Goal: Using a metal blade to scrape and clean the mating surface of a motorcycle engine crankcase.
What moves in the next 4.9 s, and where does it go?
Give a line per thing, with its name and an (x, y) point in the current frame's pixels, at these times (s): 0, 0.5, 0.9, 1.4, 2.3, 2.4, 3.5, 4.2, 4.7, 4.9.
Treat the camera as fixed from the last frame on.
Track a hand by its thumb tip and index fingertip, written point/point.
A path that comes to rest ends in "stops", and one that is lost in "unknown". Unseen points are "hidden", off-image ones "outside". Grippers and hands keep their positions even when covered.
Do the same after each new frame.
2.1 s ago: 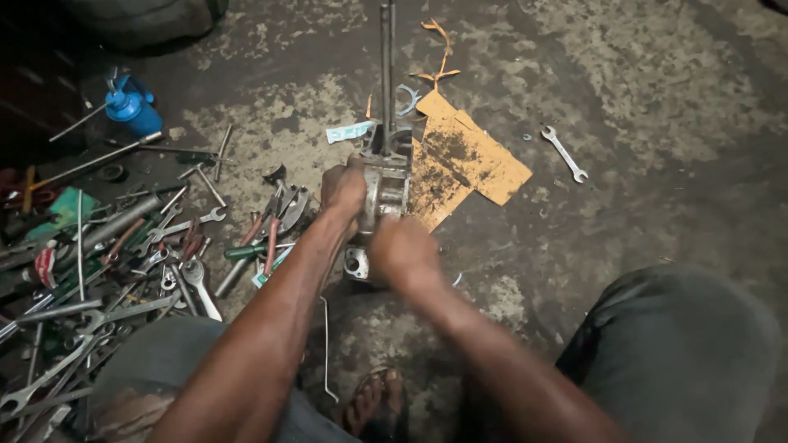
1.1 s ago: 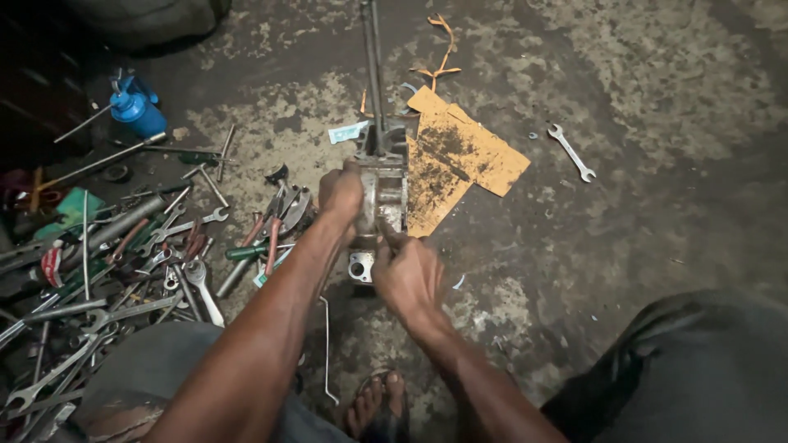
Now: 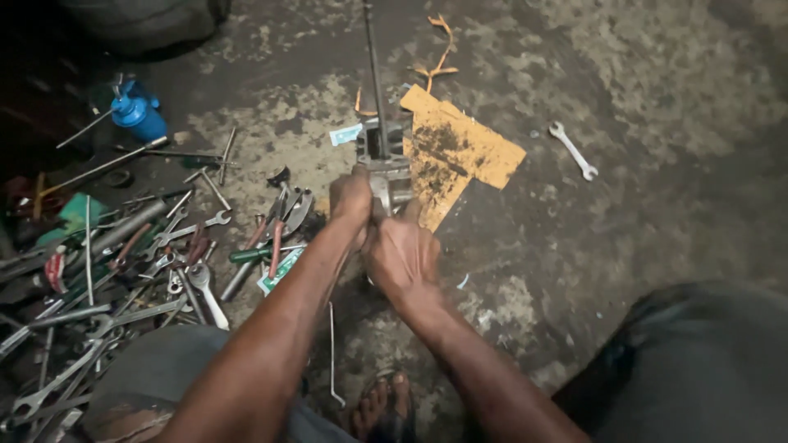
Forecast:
metal engine crankcase with long studs: (385, 192) (384, 209) (372, 209) (368, 205) (370, 202) (371, 202) (381, 201) (382, 203) (417, 194) (443, 186)
flat metal scraper blade: (402, 217) (414, 198) (414, 160) (383, 216) (401, 226) (400, 221) (440, 158) (445, 154) (489, 137) (519, 116)
left hand: (359, 168)/(371, 185) (350, 165)/(353, 181) (329, 168)/(335, 191) (320, 176)/(325, 191) (317, 174)/(325, 200) (317, 174)/(328, 199) (343, 159)/(355, 185) (346, 159)/(358, 181) (403, 143)/(399, 162) (454, 132)/(434, 148)
right hand: (376, 233)/(375, 213) (417, 201)/(409, 180) (408, 150)/(413, 129) (387, 201)/(386, 193) (409, 228)/(404, 221) (410, 216)/(407, 214) (433, 154)/(445, 109) (438, 154)/(453, 116) (492, 121)/(487, 115) (506, 117)/(513, 100)

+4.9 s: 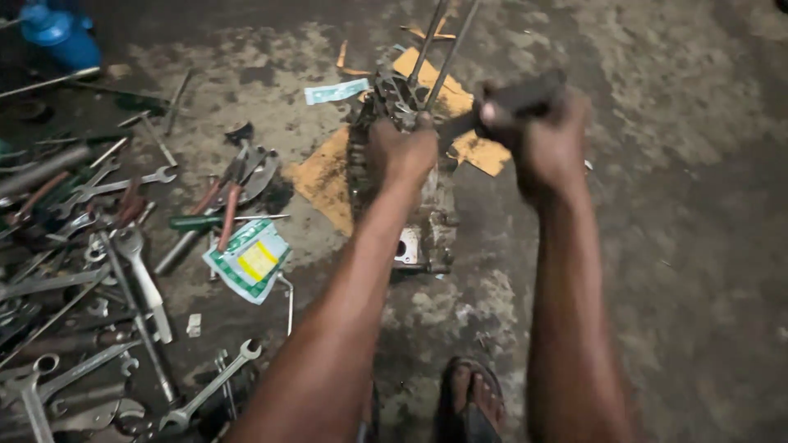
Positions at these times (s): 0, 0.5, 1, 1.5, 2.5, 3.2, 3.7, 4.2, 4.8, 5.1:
metal engine crankcase with long studs: (409, 176) (422, 170) (433, 172) (455, 162) (462, 167) (458, 161) (453, 156) (445, 161) stops
flat metal scraper blade: (502, 108) (582, 180) (513, 248) (509, 235) (519, 239) (524, 219) (527, 229) (474, 233) (509, 216) (499, 234)
left hand: (428, 116)/(406, 131) (505, 154)/(489, 156) (495, 193)/(475, 174) (496, 202)/(466, 172) (501, 205)/(468, 170) (500, 213)/(473, 175) (482, 213)/(468, 176) (475, 213)/(451, 165) (474, 211)/(445, 161) (473, 209)/(443, 157)
right hand: (486, 107)/(499, 88) (575, 181)/(572, 177) (503, 250)/(506, 244) (492, 234)/(501, 242) (498, 234)/(502, 238) (502, 222)/(510, 225) (511, 229)/(512, 235) (477, 231)/(481, 230) (477, 222)/(485, 223) (472, 236)/(485, 241)

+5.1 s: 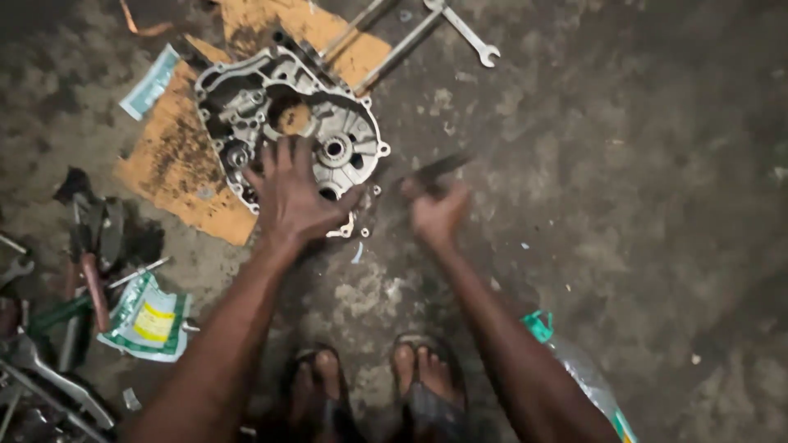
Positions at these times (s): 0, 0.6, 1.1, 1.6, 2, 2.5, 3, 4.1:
metal engine crankcase with long studs: (293, 141) (291, 130) (296, 142) (299, 137) (294, 136) (291, 136) (302, 129) (302, 120)
flat metal scraper blade: (431, 174) (412, 178) (422, 160) (420, 154) (403, 158) (423, 160) (404, 175) (406, 142)
left hand: (363, 188)/(301, 132) (341, 170)/(295, 131) (344, 172)/(298, 140) (341, 169)/(301, 141) (340, 172)/(300, 142) (334, 167)/(294, 143) (346, 163)/(303, 129) (349, 155)/(314, 133)
right hand: (397, 194)/(421, 186) (392, 187)/(413, 182) (399, 172)/(417, 171) (393, 171)/(403, 171) (388, 177)/(409, 169) (394, 176)/(406, 177) (390, 171)/(406, 168) (386, 167)/(401, 169)

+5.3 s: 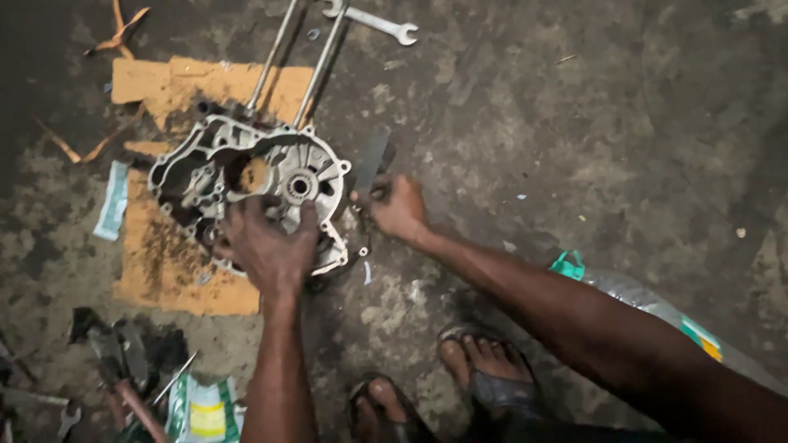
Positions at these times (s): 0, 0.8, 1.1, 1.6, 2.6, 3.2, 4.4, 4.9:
metal engine crankcase with long studs: (252, 194) (253, 204) (243, 201) (238, 207) (232, 209) (227, 215) (206, 258) (202, 239)
flat metal scraper blade: (371, 167) (370, 187) (369, 163) (366, 179) (345, 182) (345, 207) (393, 211) (399, 200)
left hand: (312, 209)/(264, 199) (309, 214)/(267, 209) (302, 217)/(257, 210) (298, 223)/(259, 214) (278, 232)/(233, 212) (279, 230)/(239, 216) (264, 374)/(234, 311) (270, 332)/(261, 308)
right hand: (356, 195)/(368, 190) (358, 210)/(367, 203) (360, 200)/(362, 190) (351, 204)/(360, 198) (351, 211)/(349, 201) (357, 217)/(360, 207) (365, 232)/(369, 238) (373, 227)/(381, 239)

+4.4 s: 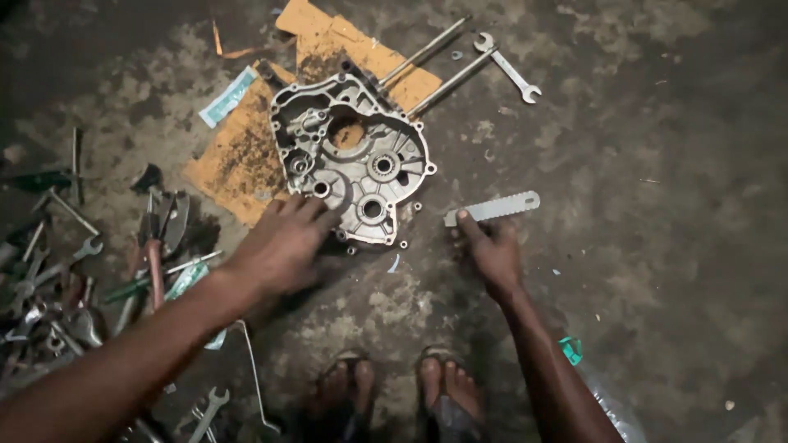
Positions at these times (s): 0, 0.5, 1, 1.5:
metal engine crankcase with long studs: (351, 158) (348, 145) (268, 141) (320, 205)
flat metal scraper blade: (492, 209) (508, 201) (546, 191) (601, 81)
left hand: (337, 269)/(339, 210) (346, 246)/(351, 223) (163, 45)/(161, 51) (215, 139)/(244, 115)
right hand: (462, 213)/(457, 221) (476, 211)/(471, 225) (503, 199)/(500, 206) (518, 135)/(529, 149)

